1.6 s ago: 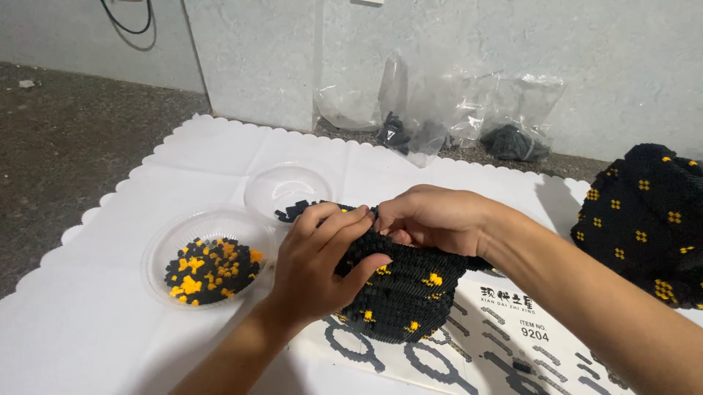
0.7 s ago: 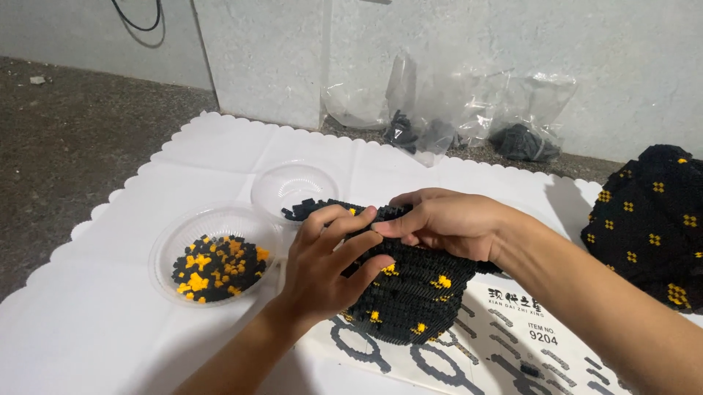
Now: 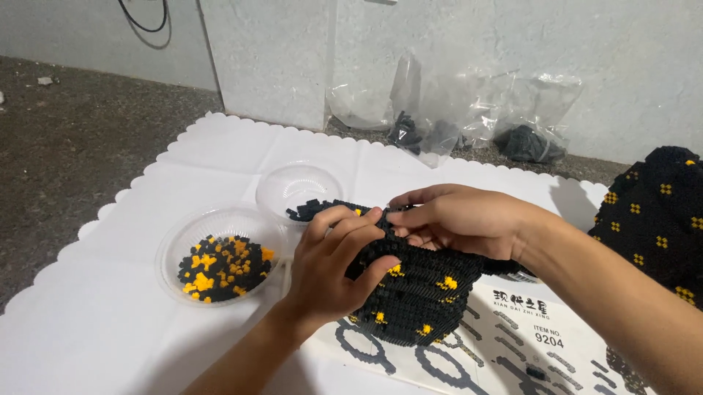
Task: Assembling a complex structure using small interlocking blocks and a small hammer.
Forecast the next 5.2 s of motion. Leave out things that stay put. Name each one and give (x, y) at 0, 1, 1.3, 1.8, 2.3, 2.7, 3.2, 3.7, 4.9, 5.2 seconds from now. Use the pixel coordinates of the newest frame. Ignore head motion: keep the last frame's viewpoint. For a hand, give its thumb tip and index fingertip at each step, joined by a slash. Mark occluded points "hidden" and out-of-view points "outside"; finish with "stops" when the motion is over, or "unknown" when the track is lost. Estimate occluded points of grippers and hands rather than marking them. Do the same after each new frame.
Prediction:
hollow black and yellow block model with two side arms: (411, 283) (407, 276) (406, 275) (406, 276) (406, 275) (403, 275) (406, 277) (406, 276) (401, 280) (396, 284)
small white hammer: hidden (280, 260) (365, 214) (375, 215) (368, 221) (365, 225) (353, 198) (366, 227) (388, 241) (370, 210)
left hand: (398, 259)/(387, 233) (269, 303)/(275, 287) (314, 266)/(337, 216) (317, 262)/(355, 211) (315, 258)/(347, 217) (317, 261)/(351, 223) (307, 249)/(344, 198) (323, 268)/(353, 222) (317, 285)/(368, 232) (313, 258)/(346, 210)
right hand: (395, 215)/(395, 210) (408, 252)/(381, 206) (407, 250)/(378, 215) (404, 251)/(382, 221) (405, 248)/(376, 216) (402, 251)/(372, 218) (403, 249)/(381, 215) (401, 250)/(390, 208) (417, 269)/(415, 244) (404, 270)/(403, 237)

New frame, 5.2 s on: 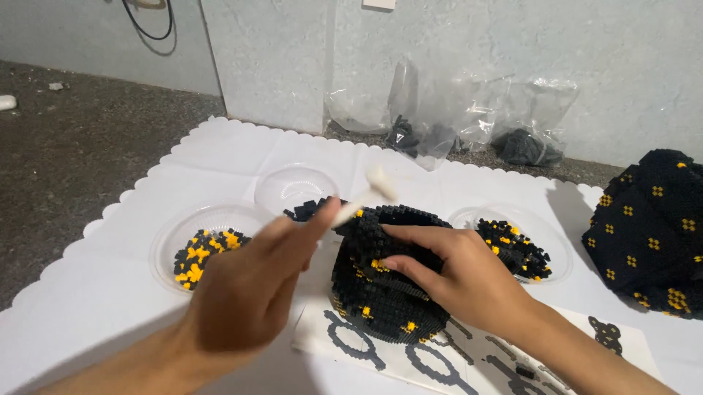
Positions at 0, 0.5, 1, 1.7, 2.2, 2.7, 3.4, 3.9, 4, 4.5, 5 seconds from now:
hollow black and yellow block model with two side arms: (384, 279) (393, 277) (394, 276) (394, 274) (394, 274) (393, 272) (396, 262) (400, 264) (403, 253) (418, 251) (454, 234)
small white hammer: (354, 205) (355, 220) (366, 214) (358, 212) (358, 196) (353, 167) (277, 262) (278, 282) (279, 286) (280, 308) (280, 308)
printed instruction sheet: (470, 346) (470, 346) (470, 346) (470, 346) (470, 346) (470, 346) (470, 346) (470, 346) (470, 346) (470, 346) (484, 351)
left hand: (301, 251)/(330, 205) (291, 266)/(336, 211) (319, 250)/(349, 206) (303, 239)/(336, 206) (310, 230)/(345, 192) (298, 213)/(336, 165) (238, 322)/(263, 261) (381, 294)/(371, 235) (400, 280)/(375, 209) (410, 296)/(379, 215) (397, 358)/(374, 295)
right hand: (391, 265)/(391, 235) (393, 264)/(376, 242) (396, 259)/(375, 238) (397, 255)/(375, 234) (399, 254)/(378, 234) (402, 249)/(384, 230) (411, 263)/(426, 202) (448, 282)/(436, 268) (449, 269)/(442, 251) (429, 287)/(462, 240) (470, 263)/(495, 238)

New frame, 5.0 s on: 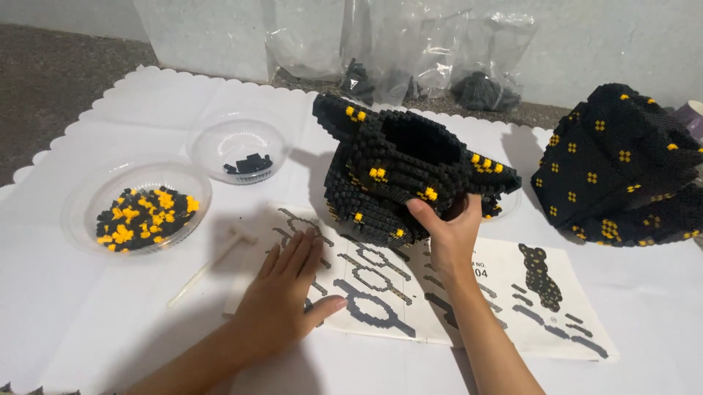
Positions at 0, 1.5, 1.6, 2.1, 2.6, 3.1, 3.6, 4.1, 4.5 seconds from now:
hollow black and yellow block model with two side arms: (399, 176) (375, 200) (371, 198) (360, 193) (359, 193) (358, 192) (366, 193) stops
printed instruction sheet: (415, 287) (395, 279) stops
left hand: (341, 303)/(318, 244) (302, 191)/(308, 159) (300, 191)/(305, 160) (294, 195)/(303, 166) (182, 148)/(189, 124) (196, 157)/(206, 148) (242, 181)/(252, 174) (243, 165)/(247, 161) (251, 156)/(267, 154)
right hand: (413, 204)/(441, 178) (419, 273)/(452, 213) (441, 269)/(443, 259) (339, 221)/(361, 148) (334, 221)/(352, 162) (332, 219)/(345, 172) (329, 221)/(352, 158) (330, 223)/(354, 161) (330, 227)/(353, 162)

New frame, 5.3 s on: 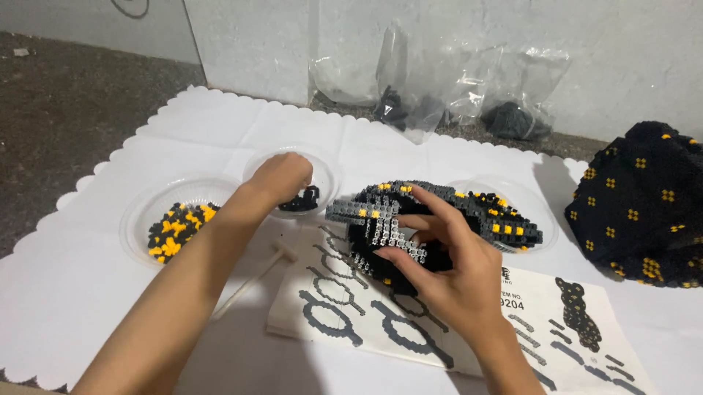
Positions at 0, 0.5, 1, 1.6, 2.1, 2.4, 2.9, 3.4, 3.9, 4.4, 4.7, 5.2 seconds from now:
small black block: hidden (357, 132) (380, 157) (401, 184) (393, 197) (387, 208) (387, 212) hidden hidden hidden hidden hidden
left hand: (296, 188)/(288, 187) (360, 149)/(372, 130) (377, 172)/(388, 144) (393, 191)/(398, 180) (379, 204)/(386, 197) (373, 220)/(381, 208) (371, 227)/(380, 215) (366, 227)/(395, 210) (371, 224)/(396, 205) (369, 226)/(392, 206) (365, 230)/(383, 193) (374, 228)/(382, 212)
right hand: (383, 256)/(418, 188) (390, 240)/(431, 185) (395, 229)/(436, 177) (395, 236)/(437, 180) (378, 250)/(417, 195) (378, 252)/(417, 194) (377, 254)/(419, 195) (374, 257)/(420, 196) (375, 255)/(424, 195) stops

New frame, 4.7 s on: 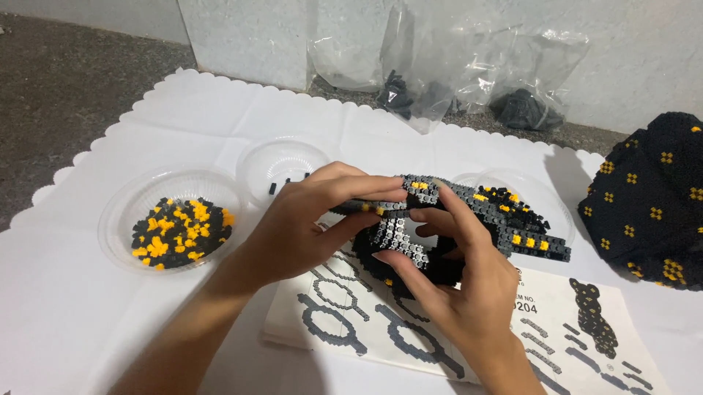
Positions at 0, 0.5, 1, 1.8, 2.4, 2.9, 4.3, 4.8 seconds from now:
hollow black and yellow block model with two side arms: (428, 233) (427, 230) (428, 230) (426, 212) (430, 215) (433, 217) (428, 223) (428, 222)
left hand: (374, 226)/(397, 186) (384, 224)/(395, 207) (384, 222)/(396, 207) (351, 178)/(358, 166) (359, 189)/(362, 177) (360, 191)/(360, 178) (287, 199)/(318, 184) (179, 209)/(199, 194)
right hand: (385, 256)/(448, 187) (384, 256)/(448, 187) (385, 255)/(448, 186) (399, 218)/(410, 167) (407, 217)/(430, 168) (411, 225)/(436, 166) (393, 244)/(420, 182) (390, 243)/(417, 181)

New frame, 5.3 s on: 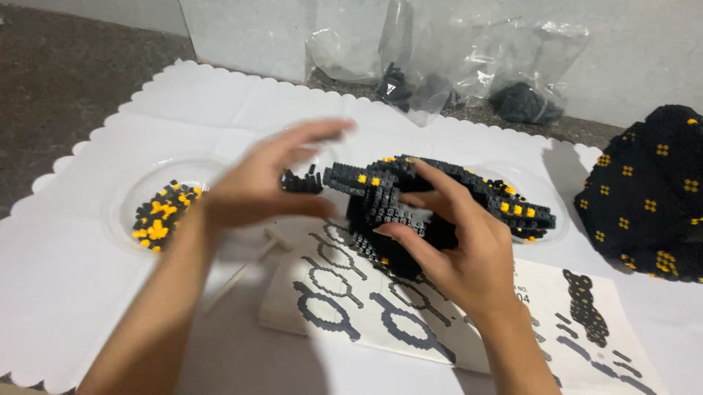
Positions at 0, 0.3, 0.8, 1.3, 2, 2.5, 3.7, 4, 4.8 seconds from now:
left hand: (332, 217)/(355, 123) (361, 201)/(372, 171) (363, 208)/(372, 182) (357, 202)/(371, 174) (349, 196)/(354, 180) (350, 199)/(355, 183) (359, 200)/(365, 172) (358, 200)/(363, 172) (364, 212)/(376, 182)
right hand: (386, 232)/(423, 163) (639, 170)/(643, 171) (525, 227)/(510, 197) (522, 227)/(515, 188) (539, 200)/(533, 174) (540, 205)/(534, 170) (527, 230)/(523, 190) (523, 227)/(524, 184) (557, 185)/(568, 160)

